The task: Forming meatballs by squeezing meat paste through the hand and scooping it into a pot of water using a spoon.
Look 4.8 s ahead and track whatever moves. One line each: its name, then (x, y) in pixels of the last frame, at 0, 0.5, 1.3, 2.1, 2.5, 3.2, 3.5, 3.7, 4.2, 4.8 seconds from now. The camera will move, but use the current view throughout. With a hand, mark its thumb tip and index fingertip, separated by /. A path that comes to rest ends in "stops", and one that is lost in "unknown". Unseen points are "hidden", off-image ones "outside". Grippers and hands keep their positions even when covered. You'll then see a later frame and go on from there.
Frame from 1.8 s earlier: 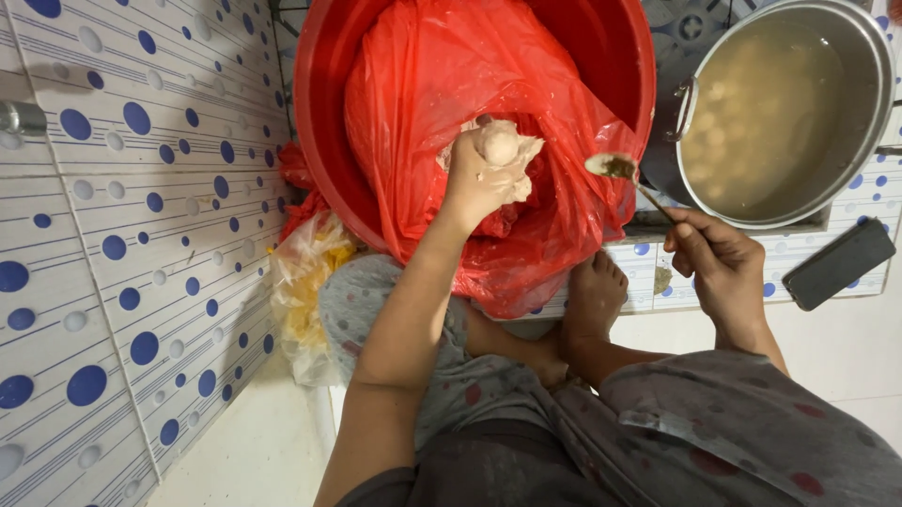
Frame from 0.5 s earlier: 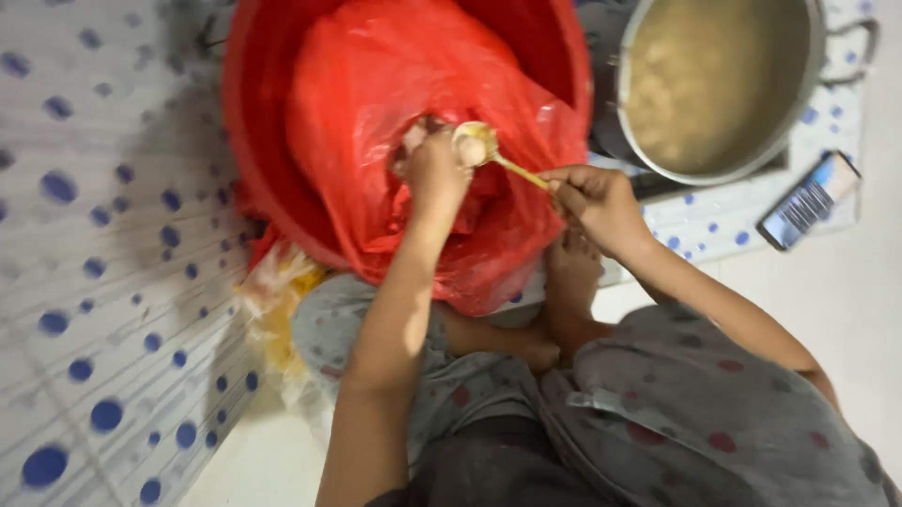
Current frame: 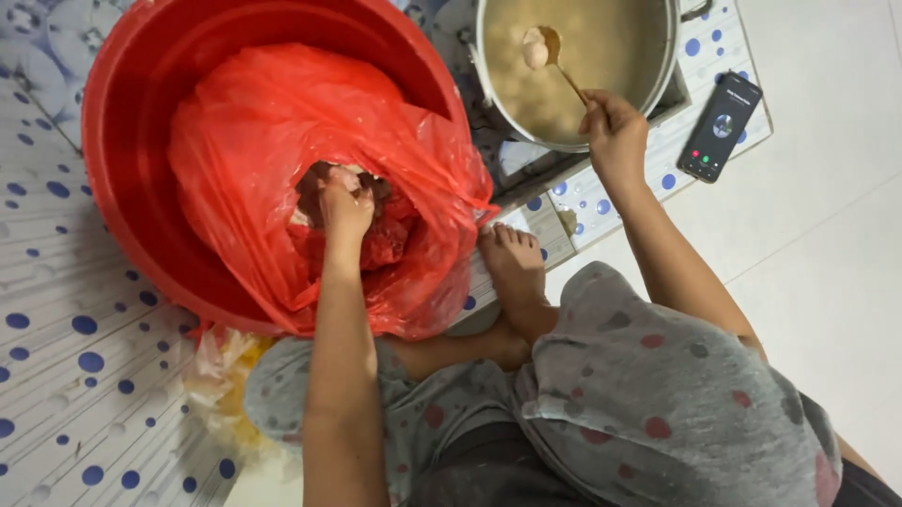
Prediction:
gold metal spoon: (564, 75) (585, 63) (539, 83) (513, 99) (486, 135) (477, 147) (473, 149) (471, 149) (464, 146) (355, 194)
lump of pale meat paste: (342, 183) (341, 189) (323, 206) (325, 206) (336, 198) (329, 197) (317, 197) (324, 200) (329, 203) (348, 213)
left hand: (365, 189)/(354, 185) (357, 211)/(344, 211) (330, 205)/(319, 181) (331, 198)/(327, 197) (342, 169)/(326, 157) (355, 180)/(334, 178) (370, 194)/(332, 188) (349, 187)/(339, 181) (314, 188)/(323, 201) (362, 176)/(355, 193)
right hand: (596, 109)/(585, 98) (611, 101)/(607, 84) (583, 120)/(571, 105) (563, 129)/(549, 120) (538, 163)/(523, 156) (528, 170)/(512, 160) (522, 174)/(509, 164) (521, 174)/(508, 164) (517, 175)/(504, 162) (428, 210)/(396, 204)

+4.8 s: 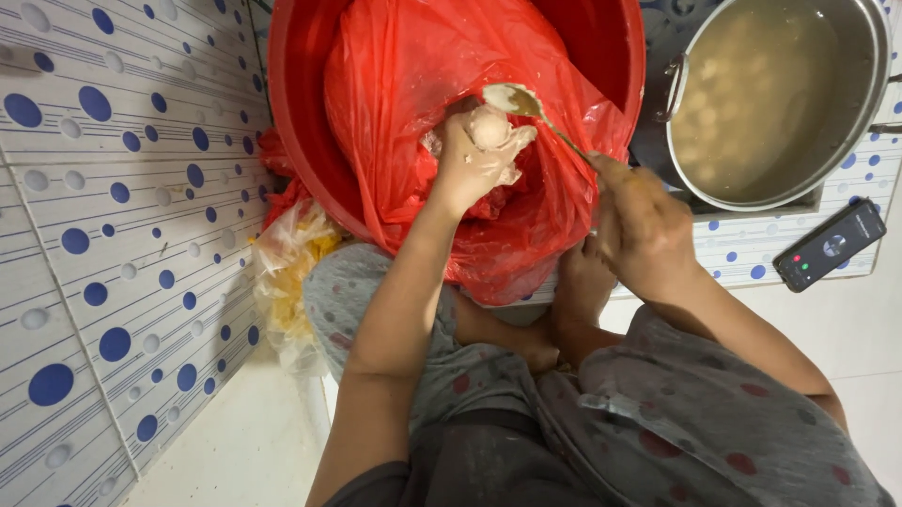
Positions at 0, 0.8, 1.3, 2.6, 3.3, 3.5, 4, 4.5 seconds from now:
gold metal spoon: (552, 128) (770, 142) (805, 127) (749, 127) (751, 126) (747, 126) (748, 124) (735, 114)
lump of pale meat paste: (493, 148) (496, 129) (461, 136) (485, 121) stops
pale meatball: (489, 130) (752, 102) hidden hidden hidden hidden hidden hidden
left hand: (528, 120)/(510, 133) (513, 139)/(508, 140) (466, 157)/(454, 149) (494, 94)/(505, 145) (514, 127)/(509, 108) (522, 134)/(509, 116) (517, 133)/(501, 119) (533, 134)/(492, 139)
right hand: (612, 176)/(588, 156) (785, 188)/(779, 173) (811, 176)/(808, 157) (770, 174)/(762, 161) (769, 174)/(761, 161) (768, 174)/(760, 162) (767, 173)/(760, 161) (760, 167)/(756, 154)

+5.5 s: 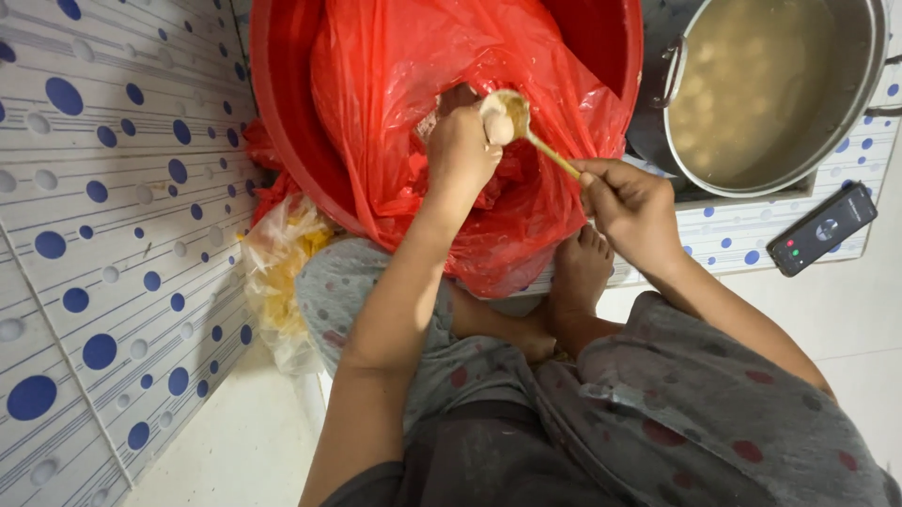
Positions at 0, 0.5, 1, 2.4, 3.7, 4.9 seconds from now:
gold metal spoon: (538, 144) (757, 114) (693, 98) (574, 168) (575, 168) (547, 132)
lump of pale meat paste: (472, 134) (477, 113) (487, 121) (489, 107) (488, 107) (490, 136)
pale meatball: (499, 128) (741, 79) (775, 72) hidden hidden hidden
left hand: (494, 140)/(488, 131) (497, 119)/(502, 116) (519, 95)/(478, 117) (526, 117)/(515, 96) (532, 119)/(518, 94) (516, 128)/(508, 104)
right hand: (590, 176)/(574, 170) (770, 162)/(766, 149) (717, 153)/(715, 149) (622, 201)/(605, 195) (621, 200)/(606, 190) (598, 183)/(585, 161)

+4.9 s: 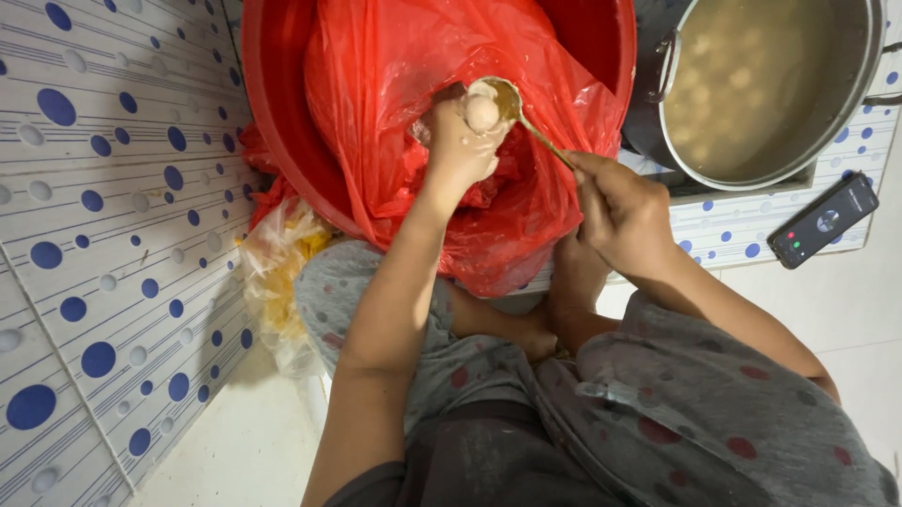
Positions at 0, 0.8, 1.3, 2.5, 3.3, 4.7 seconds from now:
gold metal spoon: (533, 130) (805, 89) (553, 170) (598, 138) (599, 134) (551, 144)
lump of pale meat paste: (479, 135) (477, 116) (484, 107) (470, 111) (478, 111) (474, 126)
pale meatball: (481, 113) (772, 73) hidden hidden hidden hidden
left hand: (504, 126)/(496, 102) (494, 121)/(486, 134) (521, 115)/(500, 99) (497, 87)/(496, 103) (517, 118)/(499, 100) (504, 124)/(504, 114)
right hand: (585, 180)/(571, 158) (808, 143)/(803, 120) (604, 201)/(590, 191) (633, 190)/(616, 169) (633, 179)/(614, 163) (605, 176)/(589, 164)

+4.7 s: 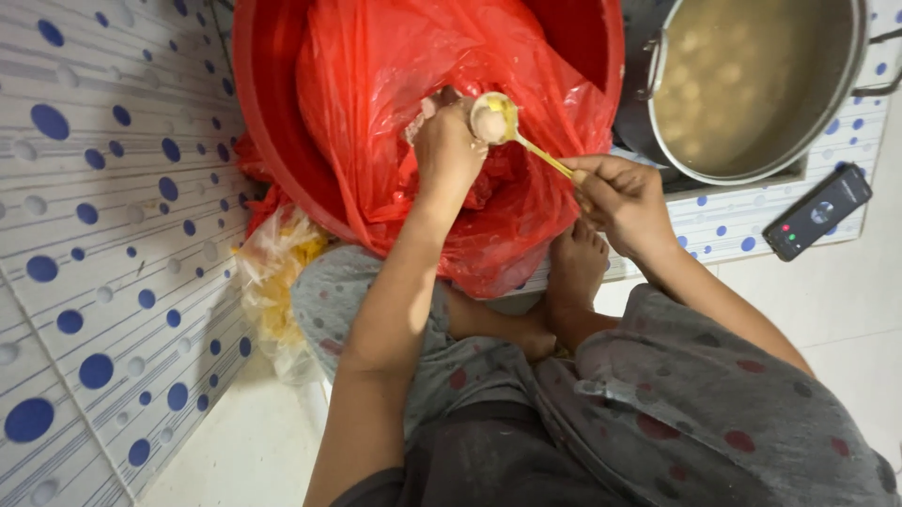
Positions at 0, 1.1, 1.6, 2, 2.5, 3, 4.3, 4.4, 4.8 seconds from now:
gold metal spoon: (528, 145) (536, 176) (513, 169) (509, 146) (627, 108) (626, 111) (622, 109) (618, 108) (609, 113)
lump of pale meat paste: (454, 130) (499, 132) (454, 117) (463, 123) (472, 131) (471, 123) (466, 115) (469, 120) (473, 124)
left hand: (483, 127)/(482, 116) (522, 136)/(537, 128) (426, 83)/(445, 80) (440, 93)/(459, 109) (509, 134)/(488, 141) (507, 132)/(497, 114) (507, 128)/(485, 116) (513, 136)/(490, 124) (505, 124)/(499, 134)
right hand: (582, 175)/(567, 164) (591, 189)/(571, 183) (569, 204)/(558, 181) (567, 187)/(546, 159) (659, 164)/(653, 145) (657, 164)/(652, 146) (657, 164)/(652, 144) (656, 163)/(651, 143) (651, 166)/(643, 147)

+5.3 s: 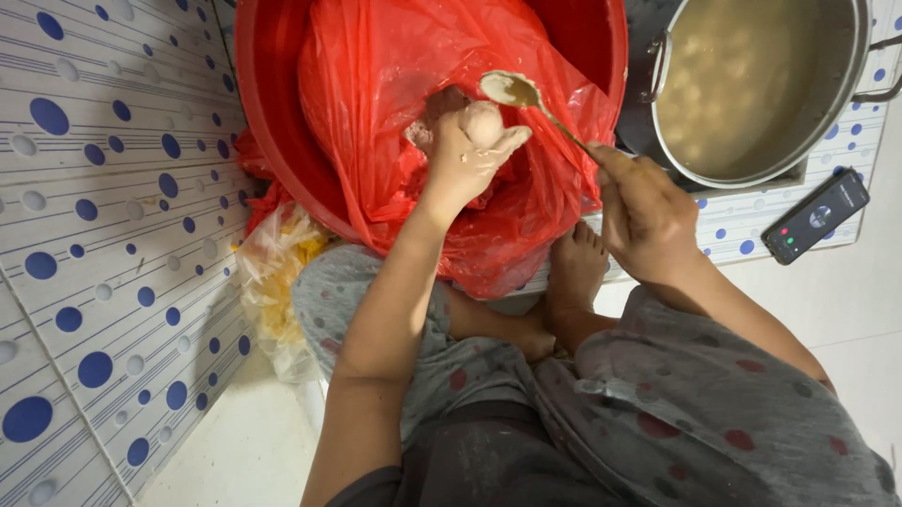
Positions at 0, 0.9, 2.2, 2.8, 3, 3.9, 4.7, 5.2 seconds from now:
gold metal spoon: (550, 117) (771, 98) (778, 109) (775, 107) (772, 110) (488, 174) (566, 140) (573, 129)
lump of pale meat paste: (479, 144) (452, 130) (454, 164) (460, 125) (452, 119) (428, 119) (433, 112) (434, 112)
pale meatball: (482, 125) (743, 68) hidden hidden hidden hidden hidden hidden
left hand: (534, 132)/(501, 136) (461, 152)/(467, 137) (467, 177)/(468, 172) (488, 165)/(473, 117) (463, 127)/(465, 123) (422, 87)/(446, 103) (458, 122)/(449, 102) (422, 92)/(436, 102)
right hand: (611, 167)/(593, 151) (789, 156)/(781, 132) (798, 162)/(794, 142) (798, 158)/(793, 141) (797, 160)/(791, 143) (534, 193)/(524, 181) (614, 179)/(602, 160) (626, 171)/(616, 154)

